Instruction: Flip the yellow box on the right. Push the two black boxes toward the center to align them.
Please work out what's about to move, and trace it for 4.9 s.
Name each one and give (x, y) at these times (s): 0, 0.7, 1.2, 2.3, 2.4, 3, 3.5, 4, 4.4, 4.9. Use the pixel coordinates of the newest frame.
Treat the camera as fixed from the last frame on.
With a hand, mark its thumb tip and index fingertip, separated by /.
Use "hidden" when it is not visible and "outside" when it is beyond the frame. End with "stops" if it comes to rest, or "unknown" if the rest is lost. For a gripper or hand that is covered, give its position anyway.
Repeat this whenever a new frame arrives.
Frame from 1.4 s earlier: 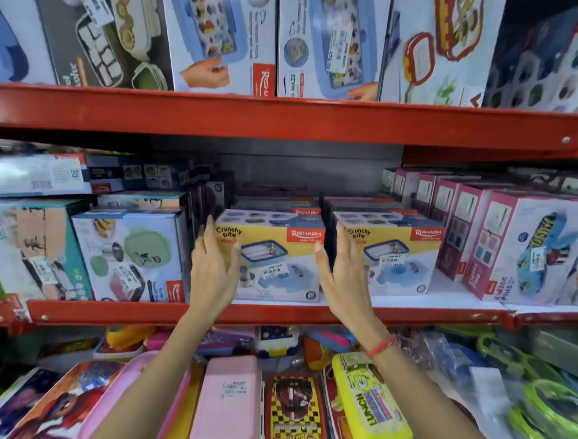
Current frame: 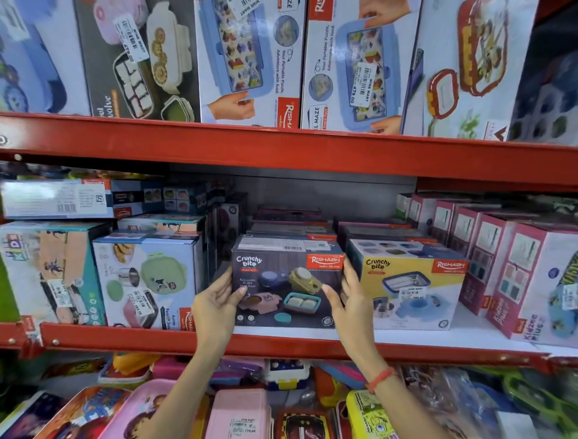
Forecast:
yellow and black Crunchy Bite box: (408, 286) (408, 286) (422, 274) (415, 285) (410, 287) (410, 287) (410, 287) (410, 287) (410, 287) (418, 284)
left hand: (245, 294)/(229, 271) (355, 280)/(351, 274) (347, 262)/(360, 279) (367, 293)/(355, 261) (359, 290)/(361, 266) (216, 279)/(223, 266) (199, 294)/(232, 273) (205, 298)/(223, 282) (347, 284)/(364, 278) (373, 283)/(358, 271)
right hand: (325, 286)/(342, 253) (459, 276)/(451, 264) (496, 261)/(462, 273) (460, 280)/(471, 260) (454, 276)/(456, 255) (357, 272)/(344, 266) (366, 291)/(348, 282) (371, 306)/(357, 279) (462, 280)/(432, 269) (511, 288)/(466, 267)

